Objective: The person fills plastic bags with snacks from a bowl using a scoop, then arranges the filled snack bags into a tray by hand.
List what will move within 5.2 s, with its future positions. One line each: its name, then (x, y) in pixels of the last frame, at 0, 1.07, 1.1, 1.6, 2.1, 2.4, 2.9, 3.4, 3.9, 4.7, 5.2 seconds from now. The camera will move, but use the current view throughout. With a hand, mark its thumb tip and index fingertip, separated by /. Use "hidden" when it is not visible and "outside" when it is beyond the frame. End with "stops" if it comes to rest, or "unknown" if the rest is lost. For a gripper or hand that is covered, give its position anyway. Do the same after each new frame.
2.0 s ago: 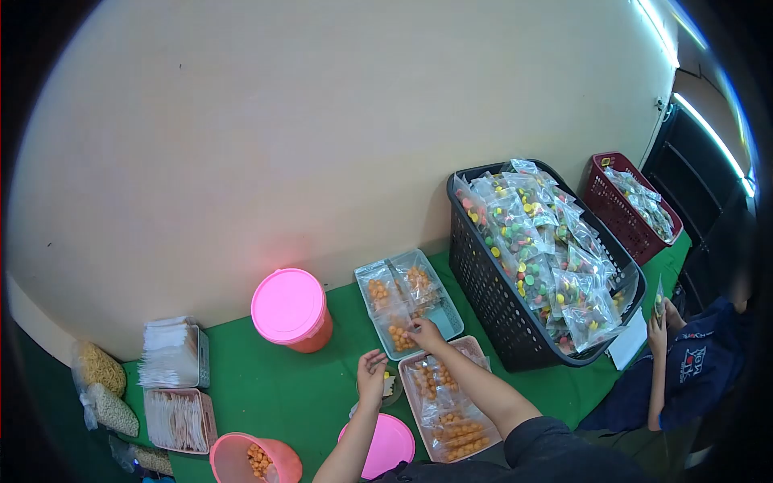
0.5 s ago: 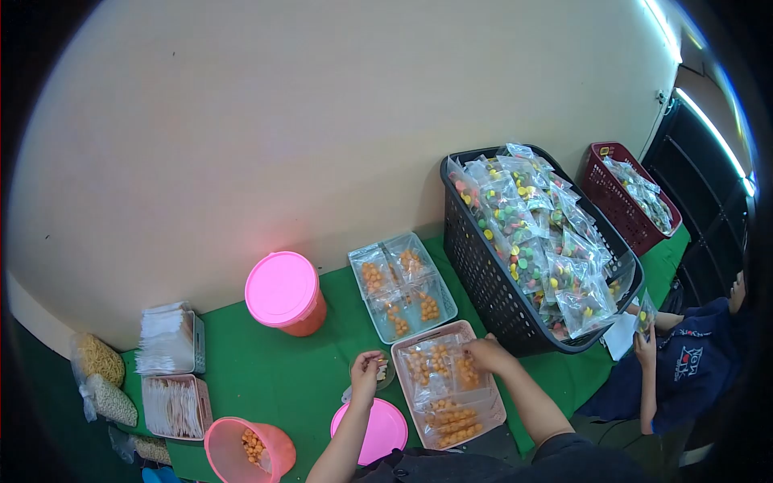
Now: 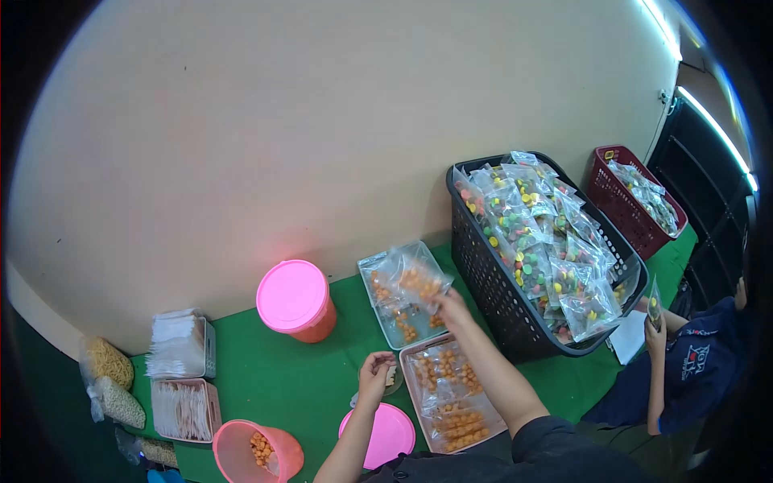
clear bag of orange snacks: (414, 278) (403, 322) (403, 322) (402, 324) (402, 324) (402, 324) (402, 324) (402, 324) (402, 324) hidden hidden
clear bag of orange snacks: hidden (462, 378) (462, 378) (467, 375) (433, 298) (431, 305) (429, 303) (434, 308) (434, 308) hidden hidden
clear bag of orange snacks: hidden hidden hidden hidden hidden hidden hidden (464, 375) (473, 365) (395, 327) (406, 315)
clear bag of orange snacks: hidden hidden hidden hidden hidden hidden hidden hidden (473, 367) (451, 311) (429, 301)
left hand: (387, 362)/(390, 356) (372, 367)/(377, 362) (372, 367)/(377, 361) (373, 368)/(378, 362) (379, 370)/(385, 363) (374, 375)/(379, 369) (378, 370)/(385, 366) (366, 373)/(371, 368) (382, 371)/(387, 367) (403, 337)/(392, 324) (403, 321)/(398, 305)
right hand: (430, 294)/(431, 284) (420, 324)/(422, 322) (420, 326)/(422, 323) (442, 367)/(438, 345) (451, 300)/(456, 300) (446, 306)/(466, 292) (425, 313)/(437, 287) (458, 313)/(457, 302) (473, 358)/(472, 345) (472, 316)/(469, 310) (433, 329)/(434, 311)

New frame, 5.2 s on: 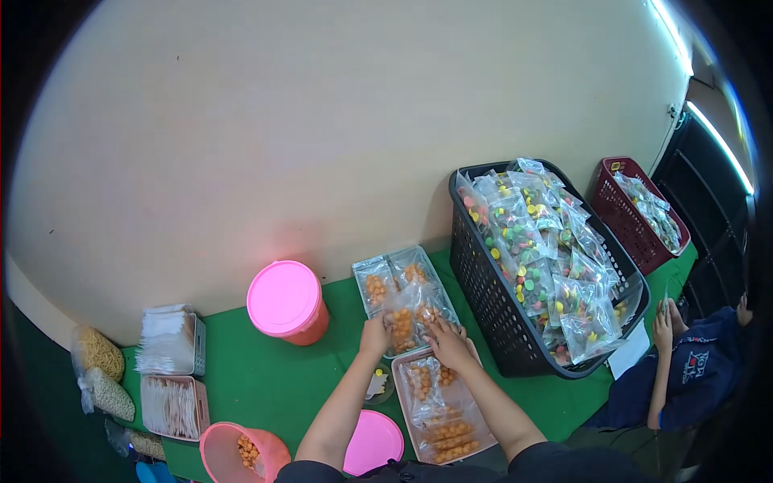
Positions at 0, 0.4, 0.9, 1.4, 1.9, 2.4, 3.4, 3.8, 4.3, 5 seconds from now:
clear bag of orange snacks: (444, 429) (444, 429) (441, 427) (436, 387) (411, 337) (398, 321) (388, 316) (395, 327) stops
clear bag of orange snacks: hidden hidden (444, 434) (440, 394) (415, 341) (428, 307) (425, 307) (428, 314) stops
clear bag of orange snacks: (420, 382) (420, 382) (420, 382) (420, 382) (420, 382) (420, 382) (420, 382) (421, 381) (422, 386) (379, 299)
left hand: (397, 330)/(392, 313) (394, 336)/(383, 329) (407, 364)/(408, 349) (439, 398)/(437, 381) (410, 367)/(394, 346) (404, 332)/(398, 319) (411, 345)/(407, 321) (410, 345)/(412, 321) (419, 368)/(422, 345) (371, 309)/(368, 314)
right hand: (427, 339)/(429, 321) (432, 340)/(433, 335) (448, 430)/(441, 420) (445, 373)/(446, 369) (417, 365)/(428, 348) (442, 319)/(444, 312) (423, 340)/(426, 316) (428, 379)/(441, 364) (422, 398)/(429, 378) (445, 384)/(452, 371)

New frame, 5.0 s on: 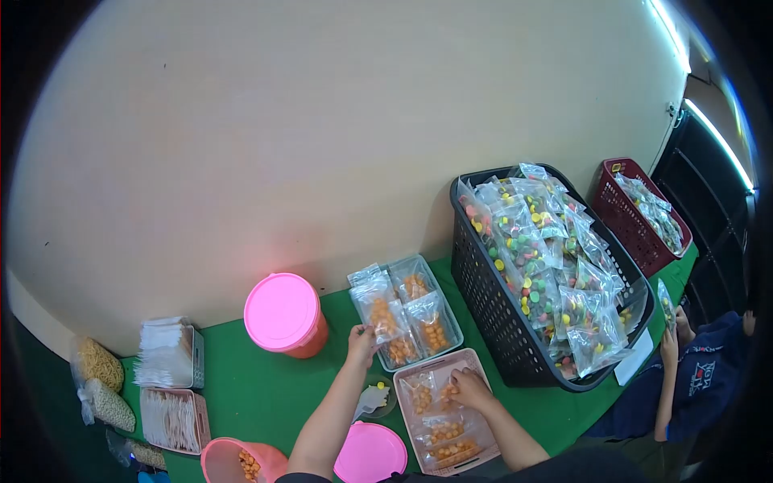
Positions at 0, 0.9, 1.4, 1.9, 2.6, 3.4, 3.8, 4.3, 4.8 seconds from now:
clear bag of orange snacks: (379, 312) (378, 299) (370, 297) stops
clear bag of orange snacks: (449, 392) (428, 322) stops
clear bag of orange snacks: (420, 396) (420, 396) (422, 396) (423, 380) (401, 278) (389, 285) stops
clear bag of orange snacks: (444, 431) (444, 431) (444, 431) (444, 431) (444, 431) (449, 440) (444, 426) (417, 423) (444, 386)
clear bag of orange snacks: hidden hidden hidden hidden hidden hidden (446, 430) (415, 431) (397, 396)
left hand: (371, 322)/(369, 327) (373, 310)/(361, 308) (363, 313)/(361, 306) (419, 409)/(415, 395) (344, 407)/(332, 382) (371, 420)/(375, 404) (393, 435)/(392, 418) (413, 445)/(408, 432) (413, 430)/(402, 411)
right hand: (448, 397)/(456, 383) (436, 293)/(440, 300) (430, 394)/(438, 385) (435, 388)/(453, 364) (416, 284)/(416, 281) (454, 453)/(458, 430) (460, 431)/(458, 416) (433, 437)/(424, 412) (424, 416)/(424, 396)

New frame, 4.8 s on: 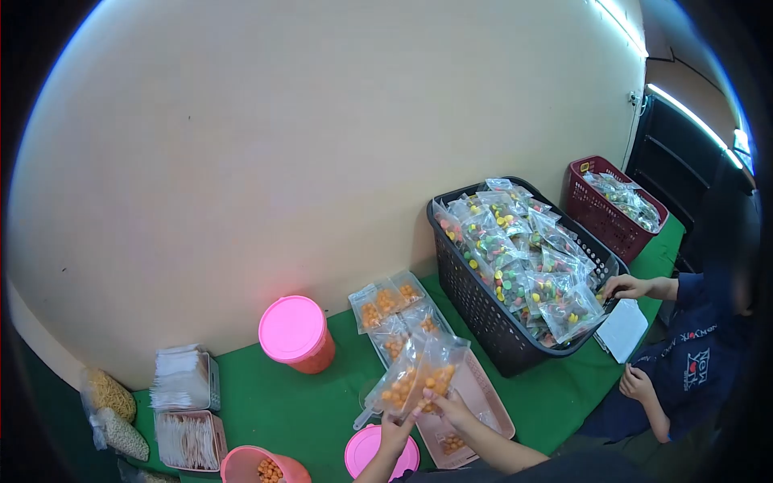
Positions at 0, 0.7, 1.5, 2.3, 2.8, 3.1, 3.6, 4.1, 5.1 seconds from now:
clear bag of orange snacks: (440, 372) (441, 329) (395, 341) stops
clear bag of orange snacks: (400, 384) (367, 388) (344, 344) (378, 300) stops
clear bag of orange snacks: (409, 389) (382, 401) (359, 360) (401, 285) stops
clear bag of orange snacks: (454, 443) (454, 443) (454, 443) (454, 443) (454, 443) (458, 437) (440, 349) (403, 357) (410, 336)
left hand: (417, 411)/(406, 398) (367, 395)/(367, 387) (344, 346)/(344, 339) (376, 298)/(356, 297) (374, 301)/(364, 293) (377, 312)/(360, 298) (389, 350)/(378, 331) (392, 344)/(371, 320) (403, 353)/(386, 337)
right hand: (424, 394)/(423, 381) (436, 338)/(445, 322) (373, 335)/(372, 323) (404, 287)/(409, 280) (418, 301)/(421, 292) (457, 428)/(452, 419) (443, 359)/(442, 354) (414, 368)/(408, 361) (418, 341)/(424, 330)

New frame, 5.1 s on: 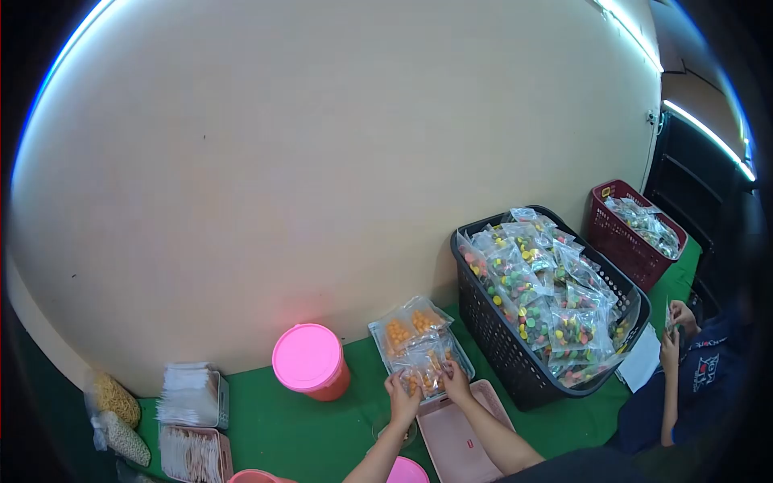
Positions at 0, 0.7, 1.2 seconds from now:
left hand: (420, 388)/(403, 370) (419, 412)/(407, 396) (411, 411)/(402, 397)
right hand: (436, 374)/(442, 363) (430, 399)/(434, 377) (429, 389)/(441, 368)

